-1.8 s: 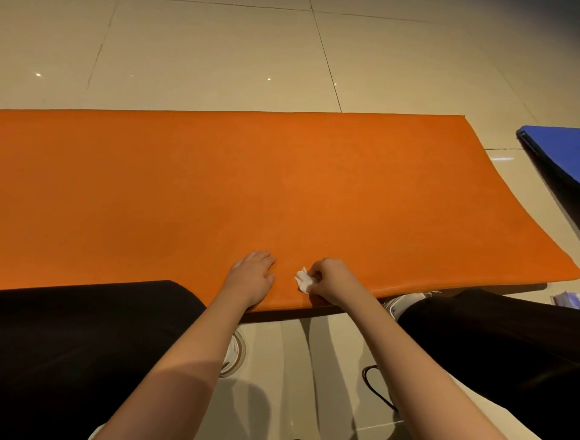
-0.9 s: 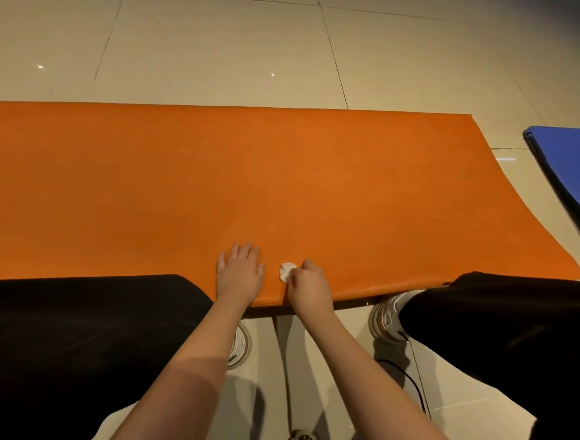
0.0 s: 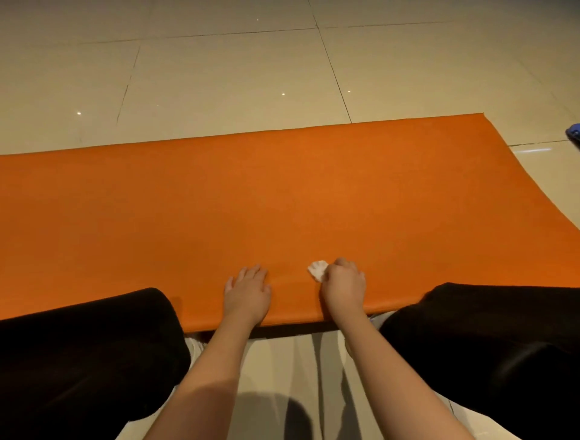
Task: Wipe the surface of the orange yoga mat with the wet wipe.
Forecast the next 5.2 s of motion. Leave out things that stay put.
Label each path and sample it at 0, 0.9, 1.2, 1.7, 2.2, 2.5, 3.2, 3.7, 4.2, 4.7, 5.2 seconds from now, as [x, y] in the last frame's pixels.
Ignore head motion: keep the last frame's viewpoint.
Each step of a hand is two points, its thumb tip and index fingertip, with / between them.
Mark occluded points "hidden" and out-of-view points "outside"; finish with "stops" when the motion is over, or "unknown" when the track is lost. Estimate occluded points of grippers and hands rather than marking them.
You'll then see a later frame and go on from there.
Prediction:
crumpled white wet wipe: [319, 270] [309, 246] [319, 236] [295, 233] [291, 224] [294, 205] [306, 187] [288, 188] [304, 165] [301, 154] [290, 150]
left hand: [267, 278]/[264, 262] [267, 248]/[260, 234] [271, 249]/[263, 242] [268, 244]/[263, 243] [263, 223]/[257, 212] [264, 225]/[258, 212] [259, 184]/[253, 175] stops
right hand: [335, 273]/[331, 274] [319, 248]/[319, 257] [330, 247]/[328, 249] [307, 244]/[306, 245] [296, 226]/[297, 225] [299, 209]/[301, 212] [310, 194]/[311, 197] [293, 188]/[297, 193] [312, 166]/[312, 167] [305, 158]/[306, 164] [297, 153]/[299, 158]

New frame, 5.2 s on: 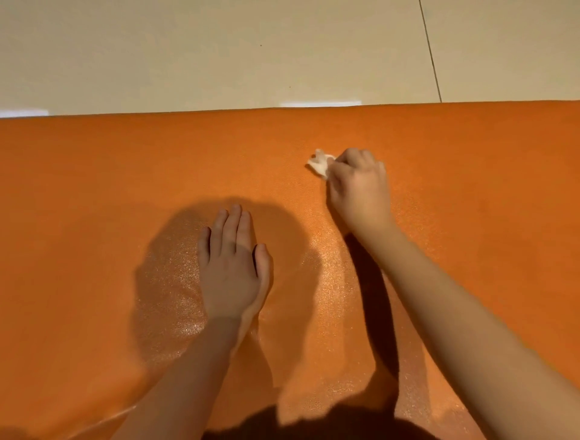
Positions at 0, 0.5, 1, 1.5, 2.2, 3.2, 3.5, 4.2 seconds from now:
crumpled white wet wipe: [321, 164] [322, 111] [259, 123] [279, 159] [295, 202] [296, 273] [318, 276] [357, 326]
left hand: [255, 241]/[238, 210] [256, 241]/[241, 211] [256, 241]/[242, 214] [255, 241]/[242, 211] [254, 239]/[241, 211] [248, 295]/[240, 256] [247, 295]/[239, 258] [251, 316]/[246, 277]
right hand: [334, 175]/[336, 179] [340, 113]/[338, 119] [273, 130]/[279, 141] [296, 163]/[290, 158] [310, 204]/[315, 211] [307, 282]/[310, 284] [329, 288]/[330, 292] [368, 341]/[367, 344]

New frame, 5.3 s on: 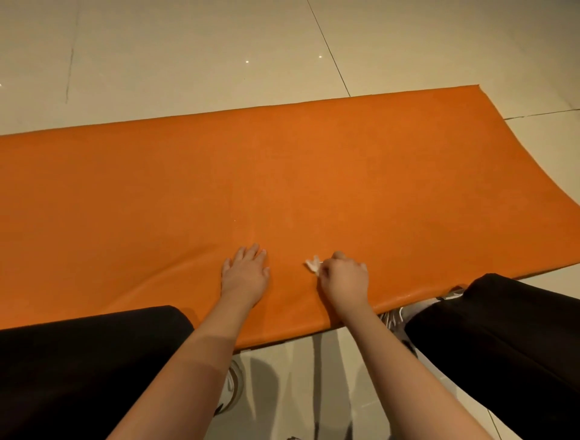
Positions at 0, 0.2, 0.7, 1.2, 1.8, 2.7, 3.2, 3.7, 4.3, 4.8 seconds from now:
crumpled white wet wipe: [314, 265] [290, 287] [283, 303] [285, 304] [276, 299] [262, 283] [281, 247] [281, 229] [272, 212] [291, 187]
left hand: [266, 262]/[262, 246] [264, 265]/[261, 248] [261, 279]/[257, 260] [249, 295]/[246, 275] [234, 297]/[232, 281] [227, 286]/[222, 265] [228, 265]/[223, 248] [227, 248]/[220, 228] [227, 247]/[222, 238] [222, 208]/[215, 194]
right hand: [328, 267]/[327, 273] [298, 298]/[300, 305] [298, 304]/[296, 307] [301, 308]/[295, 301] [292, 307]/[288, 307] [279, 285]/[278, 291] [294, 251]/[297, 260] [288, 241]/[289, 246] [283, 220]/[283, 225] [297, 198]/[296, 203]

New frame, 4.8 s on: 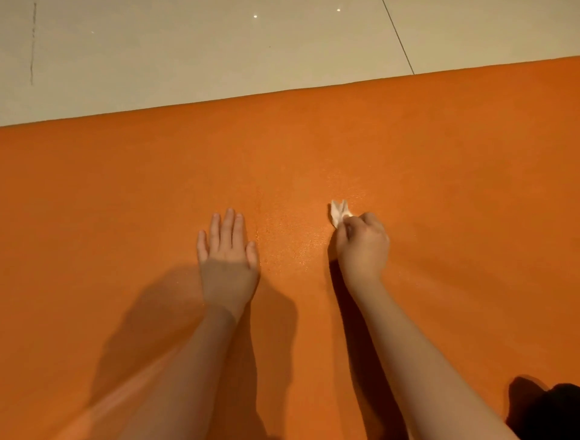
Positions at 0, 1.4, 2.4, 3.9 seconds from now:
crumpled white wet wipe: [340, 212] [308, 159] [269, 131] [260, 157]
left hand: [248, 243]/[237, 219] [233, 191]/[223, 171] stops
right hand: [348, 228]/[347, 234] [321, 168]/[320, 172] [283, 139]/[279, 141] [272, 158]/[272, 159]

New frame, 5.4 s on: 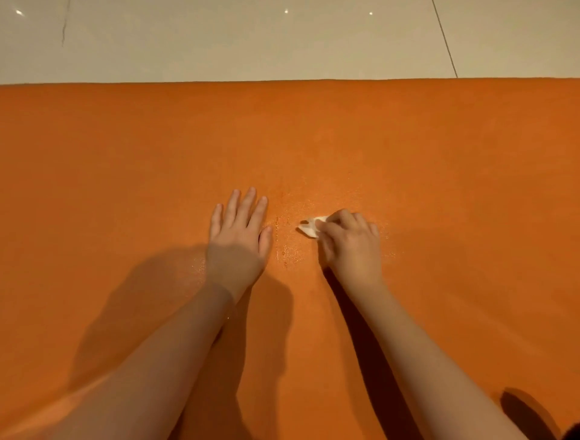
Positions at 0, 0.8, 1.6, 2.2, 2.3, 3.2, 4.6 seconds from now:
crumpled white wet wipe: [312, 227] [334, 281] [342, 357] [288, 427] [329, 414] [309, 427] [250, 373]
left hand: [267, 225]/[261, 201] [264, 284]/[262, 249] [253, 347]/[252, 310] [245, 385]/[247, 343] [242, 395]/[244, 351] [223, 412]/[224, 367] [193, 387]/[191, 340]
right hand: [325, 231]/[321, 229] [354, 291]/[349, 295] [364, 371]/[361, 366] outside/[305, 423] [359, 439]/[346, 420] outside/[320, 439] [265, 424]/[261, 430]

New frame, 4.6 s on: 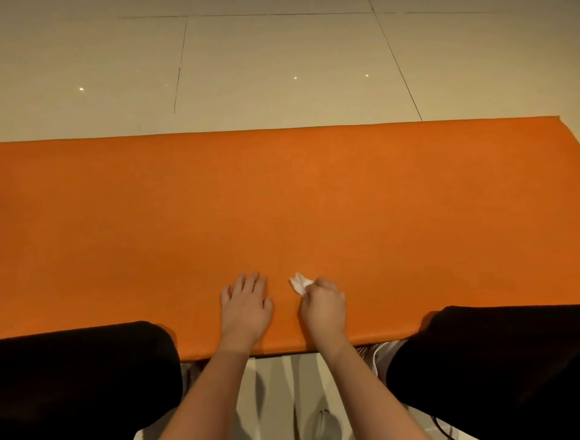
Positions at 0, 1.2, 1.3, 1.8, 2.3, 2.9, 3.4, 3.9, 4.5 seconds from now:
crumpled white wet wipe: [301, 284] [311, 242] [302, 247] [321, 219] [325, 203] [296, 198] [318, 170] [310, 156] [301, 142]
left hand: [268, 291]/[263, 270] [269, 240]/[261, 227] [270, 242]/[262, 233] [270, 243]/[263, 236] [266, 203]/[258, 191] [265, 200]/[258, 190] [257, 170]/[246, 159] stops
right hand: [310, 315]/[310, 313] [318, 253]/[318, 256] [314, 257]/[311, 254] [330, 223]/[328, 227] [327, 210]/[326, 209] [305, 203]/[304, 203] [326, 176]/[325, 181] [316, 160]/[318, 164] [307, 144]/[309, 148]

